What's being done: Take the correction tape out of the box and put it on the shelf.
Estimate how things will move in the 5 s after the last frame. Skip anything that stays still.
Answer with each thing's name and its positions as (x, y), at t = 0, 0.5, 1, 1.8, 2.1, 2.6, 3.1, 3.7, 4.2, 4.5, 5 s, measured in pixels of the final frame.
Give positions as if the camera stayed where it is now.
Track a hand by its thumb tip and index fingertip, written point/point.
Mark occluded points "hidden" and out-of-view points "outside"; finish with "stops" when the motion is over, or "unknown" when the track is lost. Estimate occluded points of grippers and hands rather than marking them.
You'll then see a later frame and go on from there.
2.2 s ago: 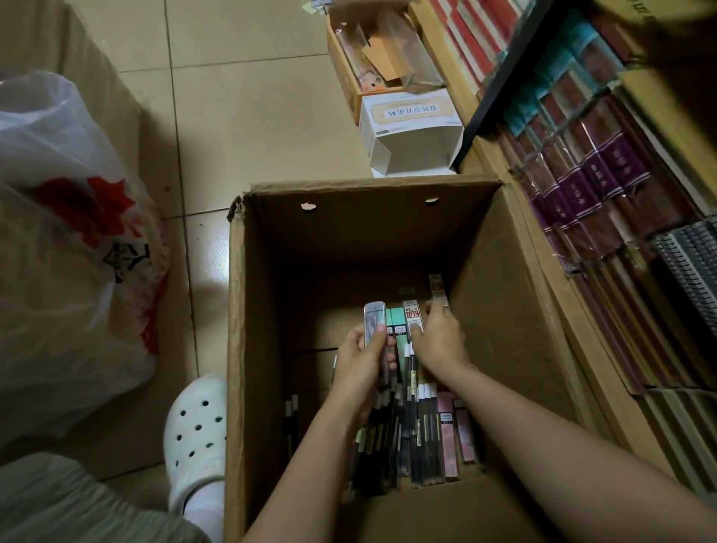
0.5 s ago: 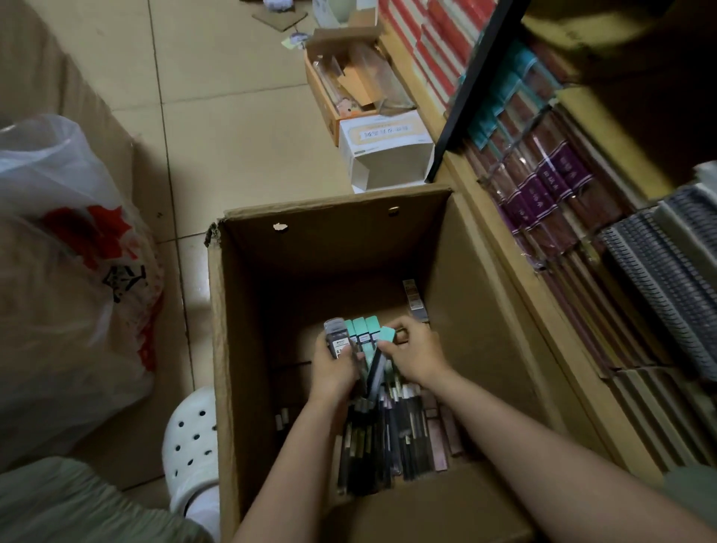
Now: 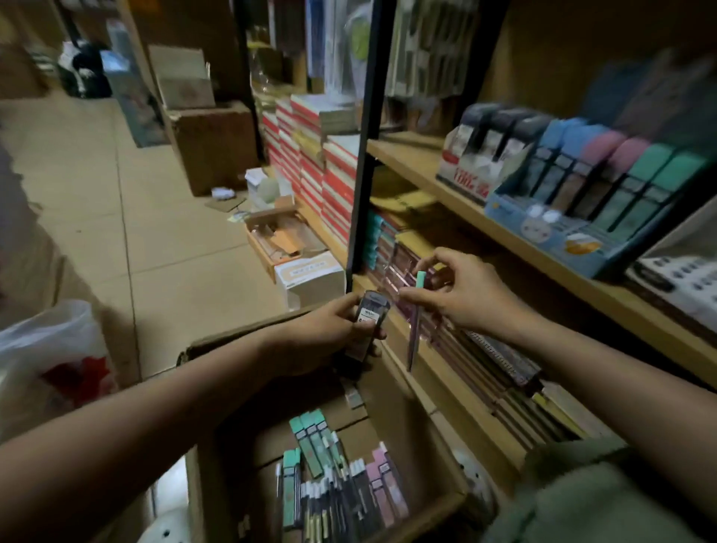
grey case with red-and-white label: (365, 326) (481, 268) (477, 222) (485, 203) (484, 194) (480, 128) (470, 113) (458, 131) (456, 133) hidden hidden
slim mint-green case: (416, 319) (559, 254) (656, 165) (620, 188) (602, 195) hidden hidden hidden hidden hidden hidden
left hand: (375, 323)/(384, 306) (492, 253)/(512, 233) (490, 211)/(506, 188) (492, 194)/(506, 167) (491, 183)/(509, 169) (461, 169)/(449, 150) (498, 153)/(447, 137) (491, 162)/(445, 134) (410, 237)/(402, 221) (315, 420)/(304, 406) (313, 487)/(292, 463)
right hand: (395, 293)/(414, 275) (561, 243)/(568, 235) (664, 148)/(691, 108) (615, 181)/(639, 160) (577, 145)/(581, 126) (491, 102)/(492, 94) (476, 83)/(484, 84) (458, 112)/(466, 98) (439, 183)/(429, 180) (365, 380)/(359, 367) (339, 460)/(342, 426)

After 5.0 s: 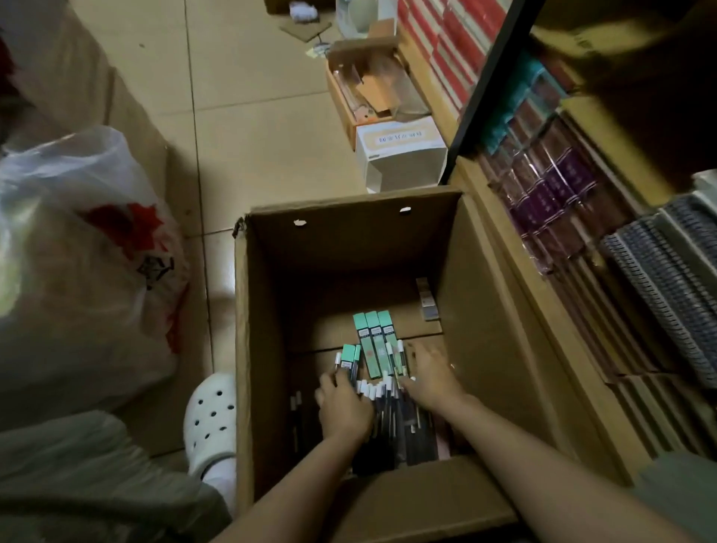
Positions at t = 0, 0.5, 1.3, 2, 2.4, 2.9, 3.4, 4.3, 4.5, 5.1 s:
grey case with red-and-white label: (427, 299) (427, 299) (408, 320) (326, 346) (335, 347) (340, 346) (344, 348) outside outside outside
slim mint-green case: (356, 364) (356, 364) (356, 364) (357, 360) (377, 360) (357, 344) (361, 348) outside outside outside
slim mint-green case: (390, 339) (390, 339) (390, 339) (390, 339) (390, 339) (390, 339) (402, 323) hidden hidden hidden
left hand: (365, 395)/(345, 363) (361, 388)/(346, 356) (355, 365)/(341, 354) (321, 342)/(332, 345) (332, 348)/(339, 351) (355, 347)/(348, 343) (357, 349)/(351, 345) outside outside outside
right hand: (397, 377)/(407, 341) (396, 324)/(419, 292) (411, 334)/(414, 315) (352, 353)/(369, 339) (376, 340)/(381, 323) (391, 331)/(398, 296) (403, 321)/(404, 292) unknown

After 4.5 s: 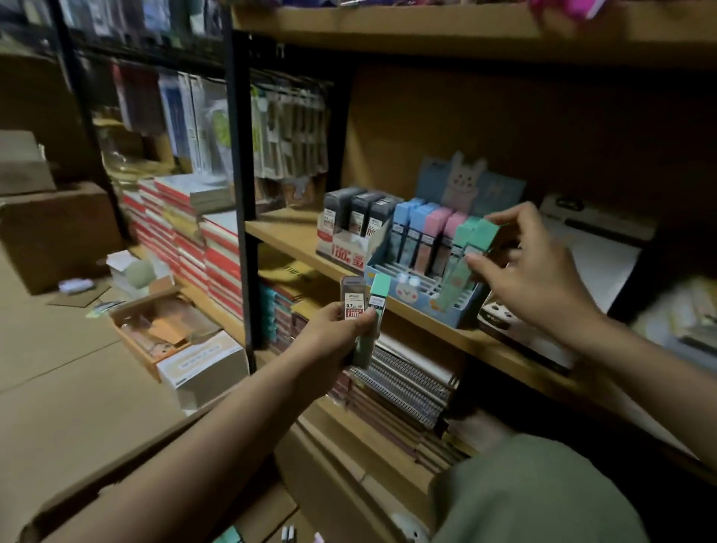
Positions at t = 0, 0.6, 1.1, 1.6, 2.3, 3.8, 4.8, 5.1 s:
grey case with red-and-white label: (354, 305) (376, 275) (376, 277) (387, 274) (380, 279) (330, 189) (328, 216) (324, 214)
slim mint-green case: (373, 317) (395, 286) (394, 287) (413, 282) (455, 257) hidden hidden hidden
slim mint-green case: (466, 265) (475, 254) (468, 262) hidden hidden hidden hidden hidden
left hand: (374, 312)/(373, 311) (397, 283)/(397, 279) (397, 284)/(397, 278) (402, 280)/(405, 277) (384, 284)/(388, 270) (341, 242)/(308, 219) (351, 245)/(321, 224) (334, 266)/(319, 243)
right hand: (465, 255)/(486, 224) (477, 248)/(490, 222) (466, 260)/(480, 233) (424, 260)/(433, 241) (461, 242)/(471, 229) (336, 167)/(341, 160) (330, 203)/(332, 194) (340, 213)/(333, 200)

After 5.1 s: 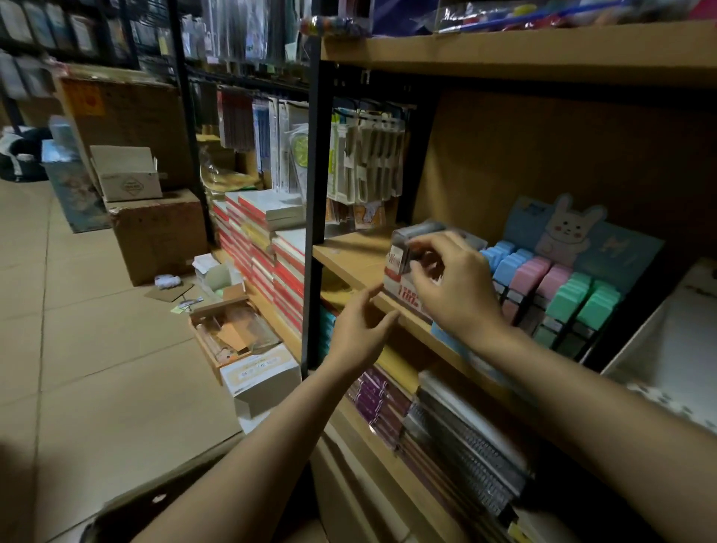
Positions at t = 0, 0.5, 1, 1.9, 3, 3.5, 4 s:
left hand: (400, 312)/(386, 282) outside outside outside outside outside outside
right hand: (413, 258)/(407, 243) outside outside outside/(301, 537) outside outside outside

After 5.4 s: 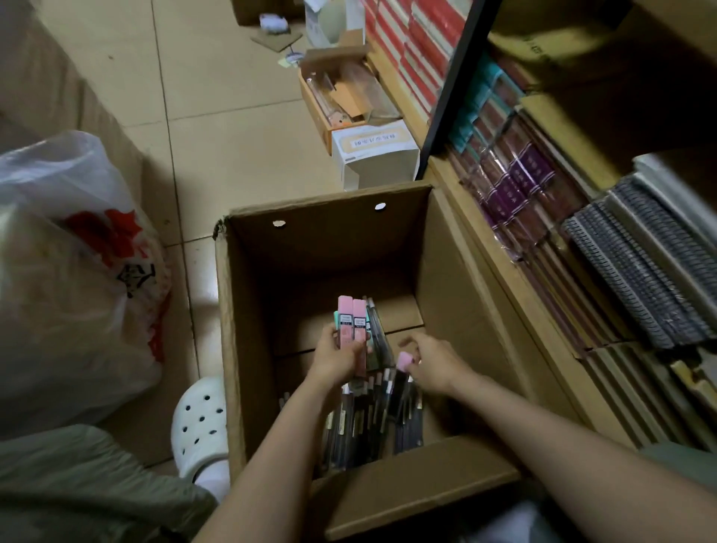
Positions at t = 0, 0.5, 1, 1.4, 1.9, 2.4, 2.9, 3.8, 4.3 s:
slim mint-green case: (337, 327) hidden hidden hidden hidden hidden hidden outside outside
slim pink case: (345, 327) (506, 163) outside outside outside outside outside outside outside
slim pink case: (360, 331) (522, 187) outside outside outside outside outside outside outside
slim pink case: (398, 385) (580, 222) outside hidden outside outside outside hidden hidden
left hand: (361, 336)/(354, 322) (514, 201)/(511, 183) outside outside outside outside outside outside outside
right hand: (403, 363)/(397, 344) (628, 160)/(634, 208) unknown

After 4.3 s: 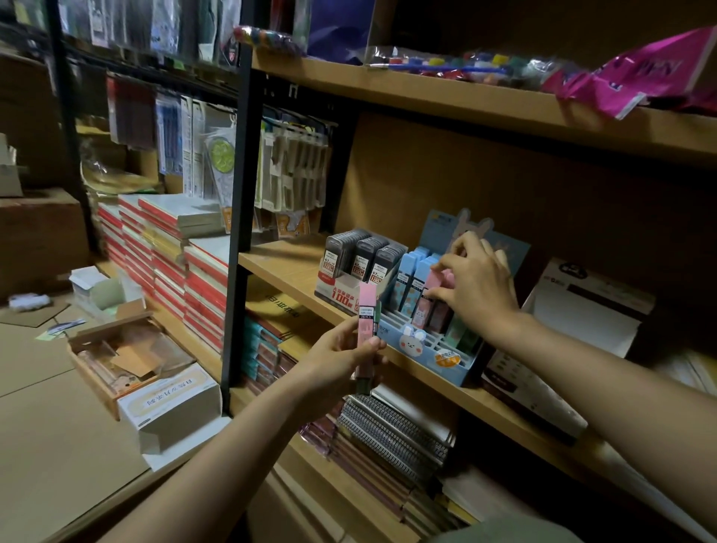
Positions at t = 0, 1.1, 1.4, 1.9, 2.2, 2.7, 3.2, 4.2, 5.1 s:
slim mint-green case: (370, 358) (362, 347) (361, 347) (375, 342) (412, 367) (519, 312) (492, 318) hidden hidden
slim pink case: (366, 326) (442, 301) (440, 302) (443, 302) (443, 302) (443, 302) (443, 302) hidden hidden
left hand: (379, 339)/(387, 323) (367, 348)/(375, 331) (367, 346)/(374, 332) (380, 344)/(381, 320) (413, 372)/(418, 352) (487, 356)/(485, 325) (463, 356)/(457, 322) outside outside
right hand: (427, 291)/(438, 267) (444, 283)/(450, 271) (440, 287)/(449, 276) (442, 278)/(452, 258) (417, 349)/(427, 330) (521, 298)/(537, 276) (495, 305)/(506, 287) outside outside

